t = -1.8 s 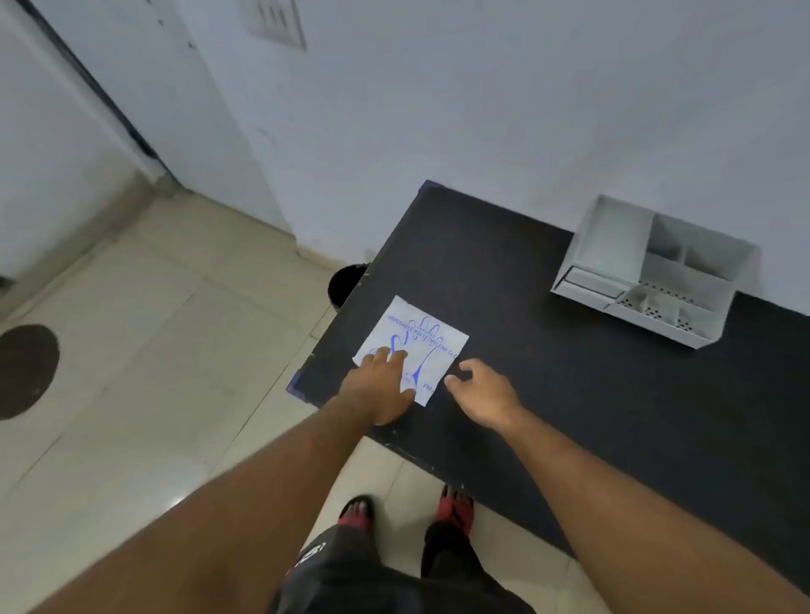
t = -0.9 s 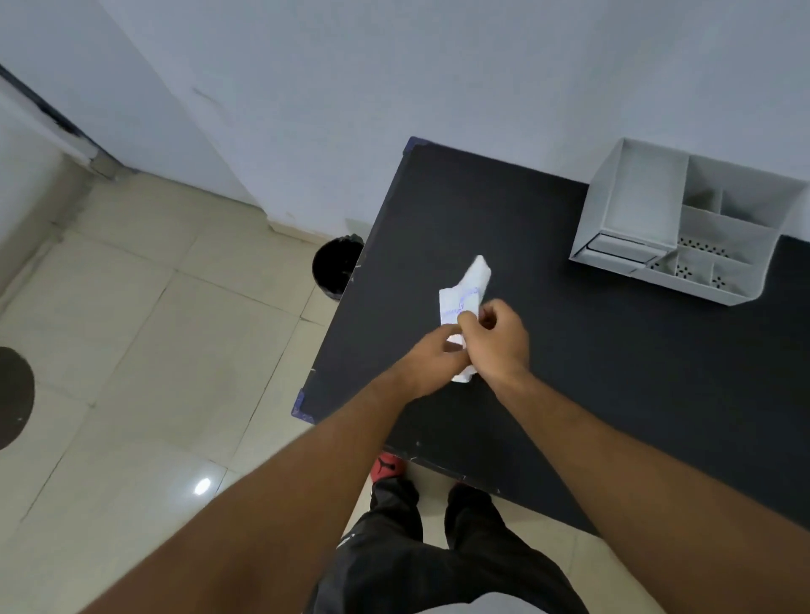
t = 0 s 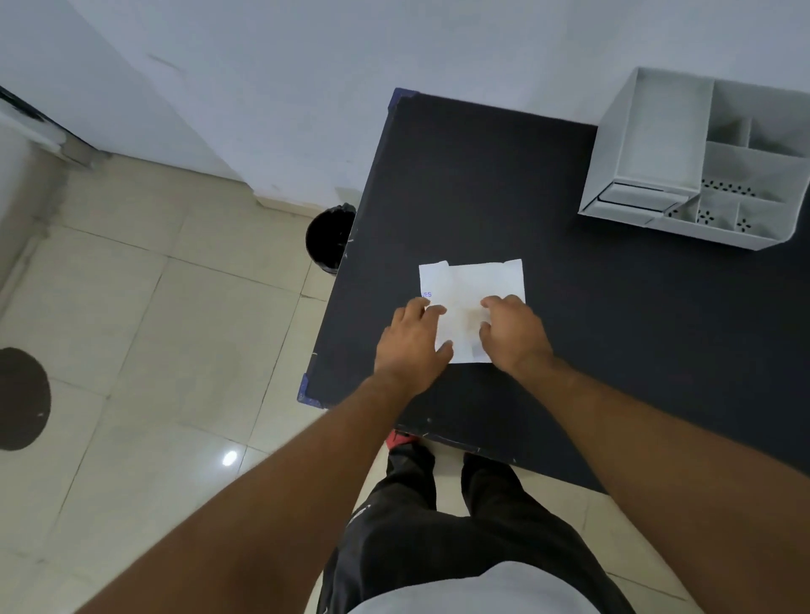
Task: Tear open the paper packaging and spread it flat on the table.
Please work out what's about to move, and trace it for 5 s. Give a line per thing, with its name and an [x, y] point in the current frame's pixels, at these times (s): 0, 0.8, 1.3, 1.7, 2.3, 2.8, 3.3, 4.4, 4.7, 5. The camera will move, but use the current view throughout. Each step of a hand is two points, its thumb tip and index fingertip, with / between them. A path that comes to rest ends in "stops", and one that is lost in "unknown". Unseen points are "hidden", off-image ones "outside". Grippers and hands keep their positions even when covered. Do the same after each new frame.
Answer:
white paper packaging with blue print: [472, 310] [473, 305] [474, 312] [453, 307] [439, 282] [480, 281] [459, 299] [497, 269] [475, 255] [430, 250]
left hand: [451, 338]/[440, 302] [474, 337]/[454, 294] [469, 323]/[437, 283] [403, 313]/[409, 317] [402, 251]/[427, 266] [423, 307]/[429, 318] [406, 274]/[405, 277] [506, 227]/[498, 242] [457, 206]/[451, 202] [375, 221]/[358, 195]
right hand: [488, 319]/[486, 300] [477, 311]/[479, 317] [457, 297]/[446, 306] [449, 300]/[441, 287] [454, 297]/[448, 283] [477, 311]/[480, 288] [528, 327]/[524, 321] [557, 281]/[537, 300] [537, 281]/[525, 295] [518, 282]/[510, 288]

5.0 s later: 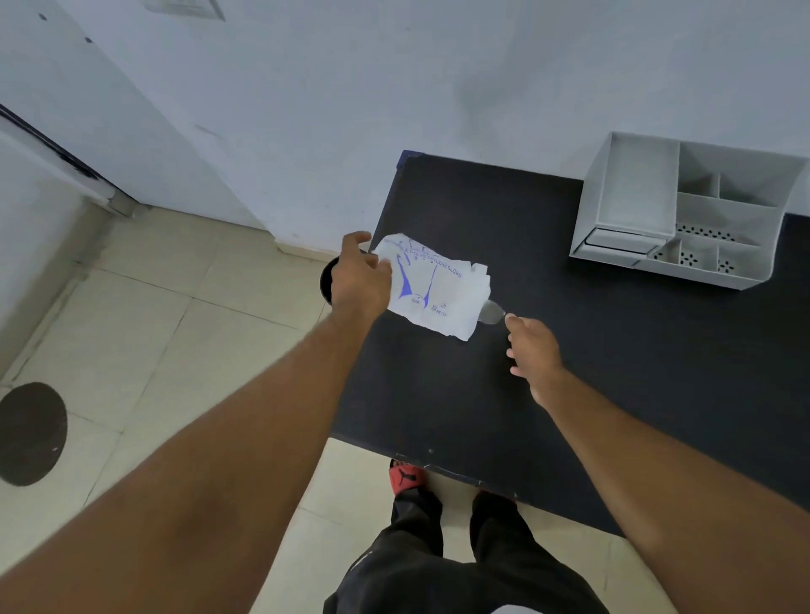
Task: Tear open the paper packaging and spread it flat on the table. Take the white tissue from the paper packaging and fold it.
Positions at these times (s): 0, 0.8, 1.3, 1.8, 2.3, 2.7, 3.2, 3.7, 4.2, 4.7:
white paper packaging with blue print: [430, 286] [409, 286] [410, 288] [418, 303] [422, 315] [421, 328] [420, 333] [424, 323] stops
folded white tissue: hidden hidden hidden [477, 328] [479, 334] [481, 341] [484, 347] [491, 342] [489, 326] [490, 330]
left hand: [381, 260]/[367, 238] [457, 329]/[437, 279] [439, 305]/[430, 313] [469, 351]/[457, 293] [464, 369]/[462, 305] [472, 371]/[470, 297] [475, 371]/[465, 301] [466, 361]/[461, 303] [462, 355]/[457, 309] [459, 364]/[458, 318]
right hand: [513, 316]/[506, 322] [484, 297]/[476, 297] [464, 298]/[464, 299] [476, 309]/[476, 303] [489, 307]/[489, 296] [491, 303]/[487, 299] [489, 313]/[494, 312] [490, 333]/[510, 324] [493, 341]/[494, 330] [482, 358]/[479, 344]

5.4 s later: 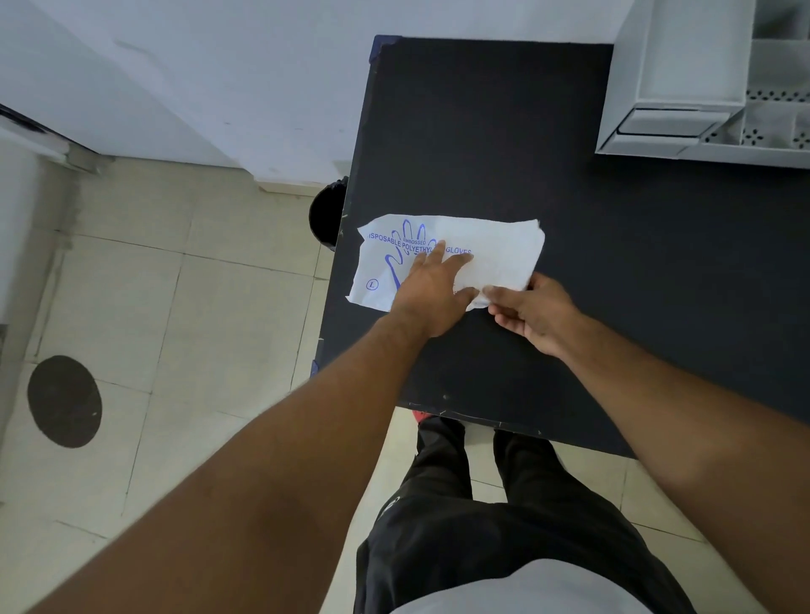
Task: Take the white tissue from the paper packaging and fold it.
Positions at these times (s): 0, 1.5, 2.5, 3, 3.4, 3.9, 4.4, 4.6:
folded white tissue: [502, 257] [503, 269] [518, 272] [525, 274] [527, 271] [537, 264] [554, 269] [560, 271]
left hand: [470, 287]/[466, 252] [468, 284]/[449, 236] [495, 265]/[476, 221] [498, 266]/[475, 218] [479, 317]/[473, 242] [480, 308]/[478, 237] stops
right hand: [483, 291]/[492, 281] [516, 254]/[523, 272] [525, 240]/[530, 245] [531, 256]/[538, 251] [540, 258]/[540, 251] [544, 281]/[551, 259] [574, 282]/[576, 258] [578, 281]/[584, 262]

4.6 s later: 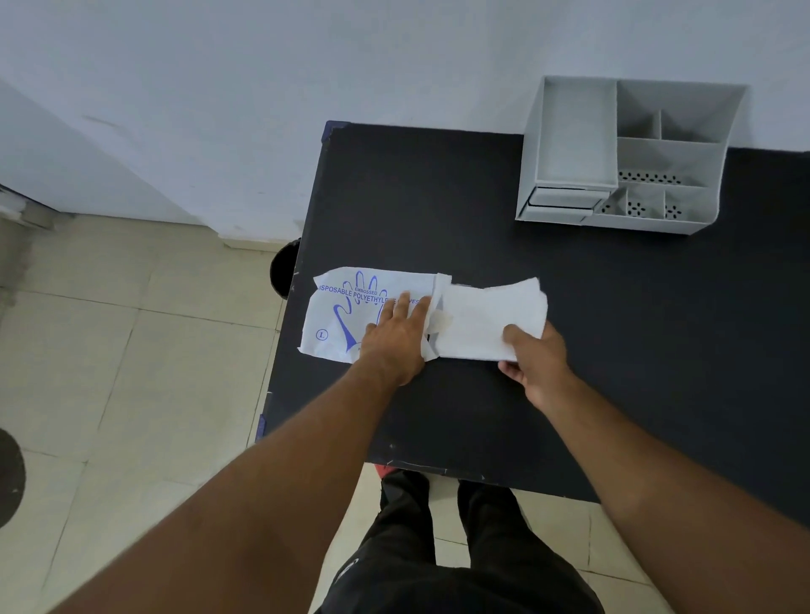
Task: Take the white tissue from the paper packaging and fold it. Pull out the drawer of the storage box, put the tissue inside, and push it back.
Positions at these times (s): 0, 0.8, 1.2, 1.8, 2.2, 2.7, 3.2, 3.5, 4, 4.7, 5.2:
folded white tissue: [490, 322] [582, 254] [634, 244] [689, 206] [684, 188] [655, 215] [655, 244] [647, 259] [634, 254] [602, 255] [577, 251]
small gray plastic drawer: [566, 199] [566, 199] [566, 199] [585, 193] [582, 207] [584, 242] [582, 254] [584, 263] [571, 256] [558, 244] [583, 247]
left hand: [417, 355]/[423, 294] [547, 266]/[548, 267] [604, 255]/[599, 249] [578, 184]/[577, 192] [585, 210]/[582, 222] [598, 278]/[597, 305] [583, 287]/[567, 296] [586, 249]/[561, 252] [555, 224]/[547, 210] [555, 213]/[553, 238] [557, 245]/[542, 252]
right hand: [505, 331]/[510, 314] [567, 294]/[586, 269] [641, 266]/[652, 245] [685, 228]/[703, 217] [685, 209]/[701, 198] [656, 234]/[671, 225] [657, 261]/[668, 251] [654, 276]/[656, 267] [641, 270]/[648, 261] [624, 270]/[636, 250] [590, 271]/[596, 237]

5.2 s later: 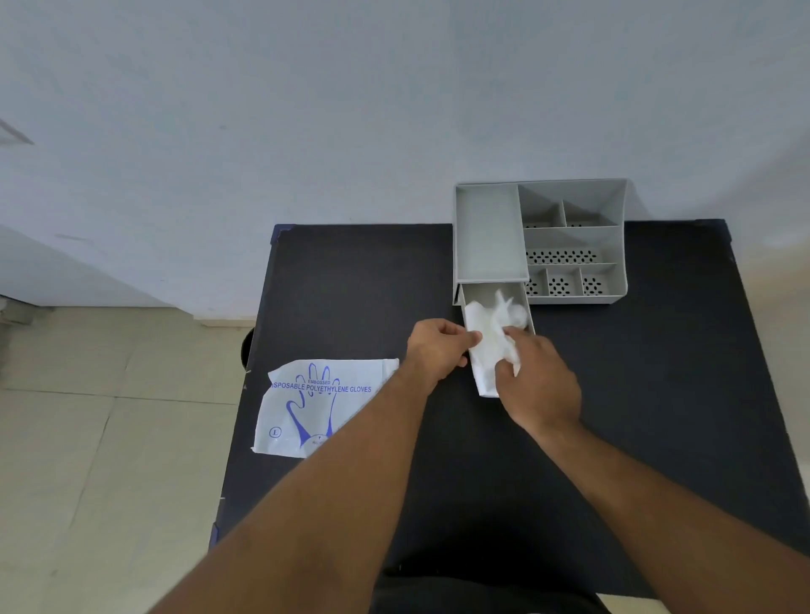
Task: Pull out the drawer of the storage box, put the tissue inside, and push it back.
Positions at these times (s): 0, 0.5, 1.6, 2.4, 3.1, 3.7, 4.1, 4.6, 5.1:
folded white tissue: [494, 339] [497, 328] [491, 321] stops
left hand: [476, 334]/[465, 341] [474, 310]/[470, 316] [478, 346]/[473, 303] [473, 336]/[473, 289] [466, 331]/[466, 301] [470, 322]/[458, 287] [478, 333]/[450, 315] [470, 352]/[463, 347] [480, 357]/[471, 358]
right hand: [505, 359]/[509, 326] [514, 343]/[519, 307] [507, 349]/[502, 313] [509, 340]/[510, 286] [487, 341]/[498, 287] [502, 338]/[501, 312] [510, 343]/[507, 316] [516, 364]/[498, 313] [515, 362]/[500, 344]

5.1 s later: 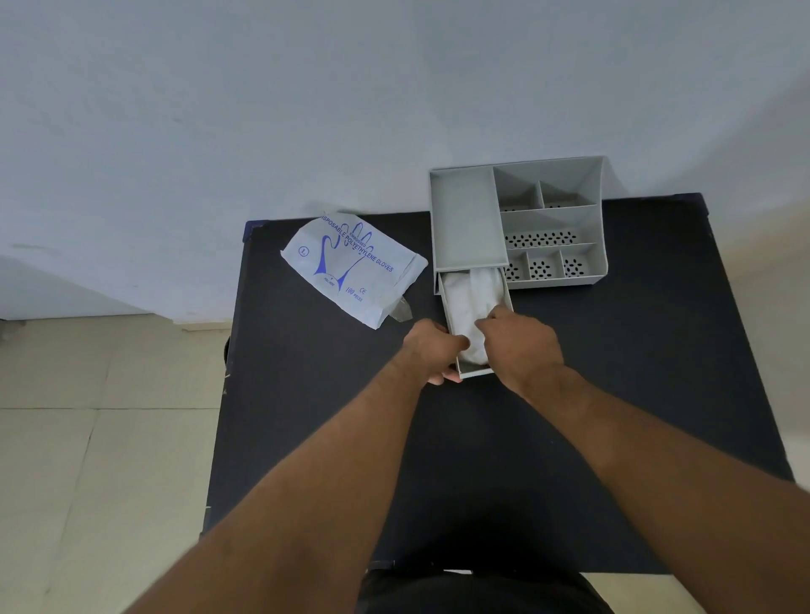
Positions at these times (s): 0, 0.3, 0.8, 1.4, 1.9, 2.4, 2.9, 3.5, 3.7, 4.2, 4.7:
white paper packaging with blue print: [353, 267] [353, 267] [353, 267] [353, 267] [353, 267] [353, 267] [353, 267] [353, 267] [353, 267] [353, 267] [325, 258]
folded white tissue: [472, 311] [473, 313] [472, 310] [466, 285] [468, 284] [459, 279] [461, 276] hidden hidden hidden hidden
small gray plastic drawer: [475, 323] [475, 323] [474, 317] [467, 293] [472, 288] [462, 287] [464, 281] [470, 272] stops
left hand: [462, 346]/[454, 347] [468, 354]/[454, 347] [452, 338]/[449, 336] [460, 328]/[435, 264] [452, 301]/[444, 253] [453, 301]/[420, 246] [450, 292]/[428, 242] [441, 269]/[438, 251] [434, 267]/[432, 261] [448, 275]/[429, 262] [377, 313]/[364, 308]
right hand: [498, 349]/[483, 331] [493, 334]/[483, 309] [479, 371]/[482, 333] [507, 315]/[487, 294] [497, 310]/[480, 275] [493, 311]/[472, 275] [500, 292]/[489, 270] [490, 270]/[498, 242] [487, 268]/[496, 251] [484, 284]/[503, 257] [399, 333]/[400, 305]

